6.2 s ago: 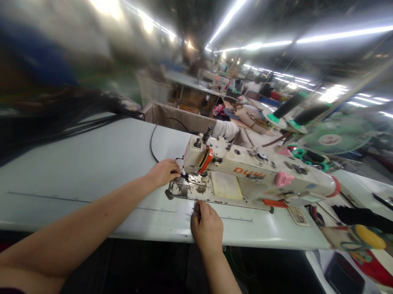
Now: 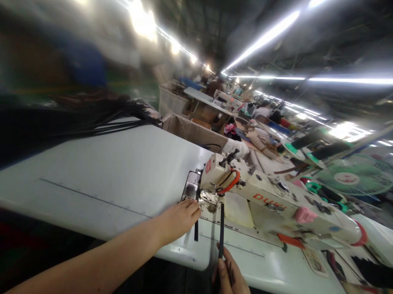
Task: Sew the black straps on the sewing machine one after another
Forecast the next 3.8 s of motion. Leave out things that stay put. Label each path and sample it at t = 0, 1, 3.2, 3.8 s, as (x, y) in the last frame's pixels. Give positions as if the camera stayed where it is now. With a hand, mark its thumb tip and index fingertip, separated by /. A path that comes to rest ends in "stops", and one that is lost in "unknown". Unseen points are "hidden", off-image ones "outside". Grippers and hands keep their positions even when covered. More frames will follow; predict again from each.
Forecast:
black strap: (198, 193) hidden (200, 161) (173, 162)
black strap: hidden (212, 251) (196, 236) (199, 211)
small thread snips: hidden (219, 263) (203, 250) (185, 214)
left hand: (192, 216)/(200, 212) (192, 206)/(198, 202) (199, 171)/(196, 172) (179, 177)/(175, 177)

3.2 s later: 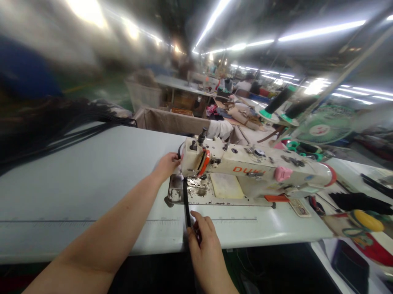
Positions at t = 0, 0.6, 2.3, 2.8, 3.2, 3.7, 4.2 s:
black strap: (180, 149) (147, 158) hidden hidden hidden hidden hidden
black strap: (188, 222) (185, 199) (186, 185) (186, 185) (186, 185) (185, 192) (187, 203)
small thread snips: (197, 232) (170, 206) hidden hidden hidden (181, 218) (195, 215)
left hand: (182, 160)/(180, 162) (157, 172)/(155, 173) unknown
right hand: (193, 228)/(190, 212) (172, 210)/(170, 219) (188, 210)/(186, 194) (187, 209)/(186, 195) (187, 210)/(185, 195) (188, 216)/(185, 197) (194, 212)/(193, 199)

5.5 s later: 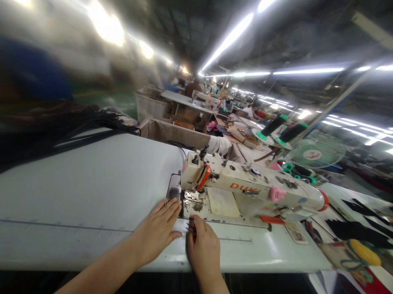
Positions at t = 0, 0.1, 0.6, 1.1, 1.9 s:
black strap: (182, 194) (183, 197) (184, 154) (185, 155) (165, 155)
left hand: (181, 232)/(184, 206) (182, 231)/(183, 206) (181, 219)/(183, 201) (177, 211)/(182, 198) (180, 188)/(184, 184)

